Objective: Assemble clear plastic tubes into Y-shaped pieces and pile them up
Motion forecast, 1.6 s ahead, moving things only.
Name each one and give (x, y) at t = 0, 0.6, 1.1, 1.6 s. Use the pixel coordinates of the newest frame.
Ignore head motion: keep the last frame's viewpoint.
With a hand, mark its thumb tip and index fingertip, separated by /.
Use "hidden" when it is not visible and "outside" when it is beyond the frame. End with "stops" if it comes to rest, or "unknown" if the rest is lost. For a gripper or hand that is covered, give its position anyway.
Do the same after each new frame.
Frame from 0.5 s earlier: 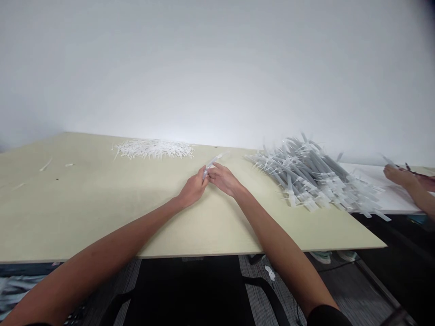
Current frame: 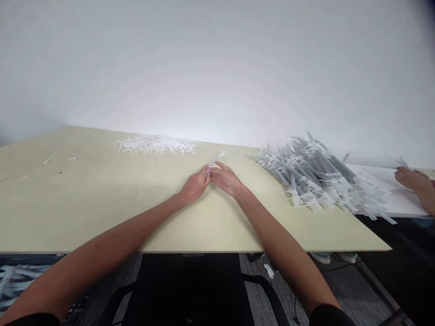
right hand: (209, 169)/(212, 161) (217, 158)/(213, 163) (218, 158)/(217, 164) (219, 158)/(220, 159)

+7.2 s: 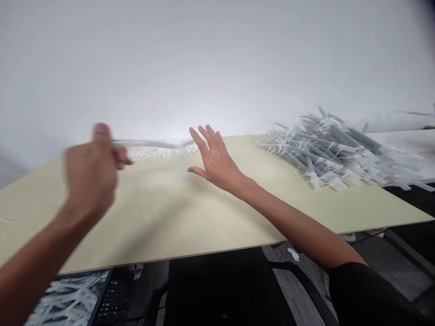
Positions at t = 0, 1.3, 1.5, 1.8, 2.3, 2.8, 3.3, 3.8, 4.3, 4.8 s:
clear Y-shaped plastic tube: hidden (223, 189) (222, 189) (231, 186) (231, 187) (229, 188) (230, 188) (233, 185) (230, 185) (228, 185)
white zip tie: hidden hidden (178, 163) (177, 161) (191, 160) (204, 165) (207, 167) (206, 164) (205, 166) (208, 170)
left hand: (126, 129)/(145, 155) (175, 165)/(176, 164) (172, 166)/(173, 164) (172, 165)/(172, 165) (194, 160)/(191, 161) (203, 163)/(202, 164) (206, 165)/(206, 169) (201, 165)/(200, 167) (198, 164)/(198, 164) (203, 167)/(204, 168)
right hand: (190, 165)/(189, 136) (213, 169)/(213, 166) (214, 168)/(218, 164) (216, 164)/(222, 165) (214, 161)/(213, 169) (214, 162)/(213, 166) (215, 166)/(213, 165) (221, 159)/(219, 161) (220, 161)/(216, 161) (216, 160)/(211, 163)

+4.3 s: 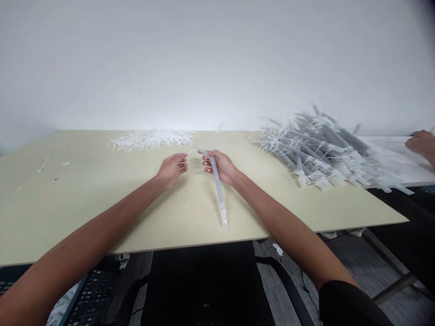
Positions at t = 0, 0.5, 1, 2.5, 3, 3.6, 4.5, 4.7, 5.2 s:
white zip tie: (193, 158) (196, 162) (199, 163) (202, 165) (200, 164) (199, 164) (199, 167) (199, 166) (200, 162)
left hand: (186, 156)/(186, 156) (191, 159)/(191, 160) (197, 163)/(198, 164) (202, 168)/(205, 170) (201, 166)/(202, 171) (199, 165)/(202, 169) (199, 170)/(197, 174) (199, 172)/(197, 176) (198, 160)/(202, 164)
right hand: (208, 153)/(203, 153) (204, 152)/(199, 155) (207, 148)/(196, 156) (200, 158)/(203, 160) (198, 160)/(201, 161) (199, 164)/(200, 150) (200, 165)/(201, 150) (201, 162)/(203, 150) (204, 159)/(199, 147)

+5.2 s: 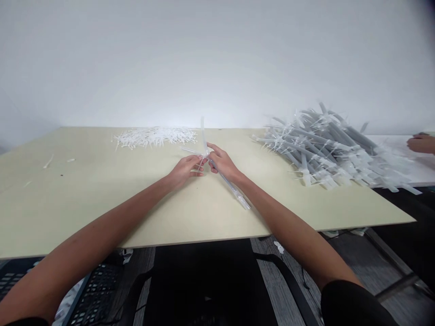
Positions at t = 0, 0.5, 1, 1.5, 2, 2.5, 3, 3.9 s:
left hand: (203, 157)/(206, 161) (204, 159)/(203, 162) (204, 159)/(203, 165) (205, 159)/(205, 167) (206, 162)/(198, 173) (203, 156)/(203, 161) (204, 157)/(204, 165) (204, 159)/(199, 172)
right hand: (208, 156)/(203, 144) (207, 157)/(202, 150) (203, 156)/(207, 158) (207, 152)/(207, 158) (204, 153)/(202, 155) (204, 152)/(203, 160) (204, 152)/(203, 162) (204, 154)/(206, 153)

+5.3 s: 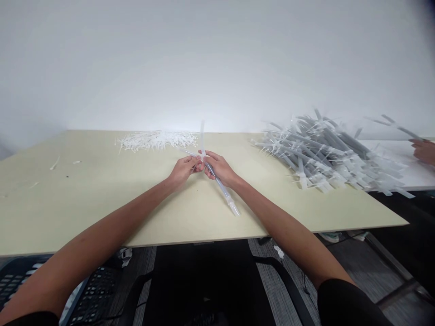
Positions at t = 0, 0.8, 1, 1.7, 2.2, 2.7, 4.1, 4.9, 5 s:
white zip tie: (202, 158) (203, 160) (203, 162) (213, 155) (204, 156) (203, 157) (200, 159) (208, 154) (208, 155)
left hand: (200, 156)/(200, 166) (202, 161)/(199, 174) (202, 160)/(200, 174) (193, 151)/(200, 161) (201, 157)/(200, 164) (201, 157)/(199, 166) (172, 159)/(178, 159) (185, 164)/(187, 165) (185, 165)/(186, 166)
right hand: (205, 158)/(199, 153) (205, 158)/(202, 153) (206, 158)/(202, 151) (214, 151)/(206, 151) (203, 158)/(199, 153) (203, 159)/(198, 153) (206, 156)/(205, 159) (207, 159)/(210, 156) (207, 159)/(210, 156)

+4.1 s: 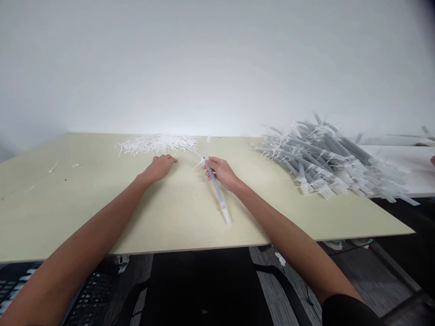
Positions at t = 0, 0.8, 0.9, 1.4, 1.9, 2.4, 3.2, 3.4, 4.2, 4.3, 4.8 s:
white zip tie: (200, 163) (208, 158) (208, 159) (207, 157) (207, 162) hidden hidden hidden hidden hidden hidden
white zip tie: hidden (192, 169) (192, 168) (195, 163) (202, 166) (203, 165) (205, 168) (205, 168) (209, 163) (209, 163) (213, 158)
left hand: (171, 163)/(178, 162) (184, 168)/(186, 169) (184, 169)/(185, 170) (191, 164)/(189, 165) (200, 167)/(200, 168) (201, 165)/(199, 168) (203, 167)/(200, 171) (203, 167)/(200, 171) (202, 163)/(200, 169) (203, 165)/(202, 169) (201, 164)/(197, 168)
right hand: (206, 161)/(204, 163) (206, 164)/(209, 160) (206, 164)/(210, 160) (208, 161)/(206, 158) (210, 153)/(204, 165) (208, 154)/(206, 162) (205, 156)/(209, 161) (206, 157)/(210, 162) (207, 156)/(208, 162) (205, 157)/(207, 160) (202, 162)/(204, 157)

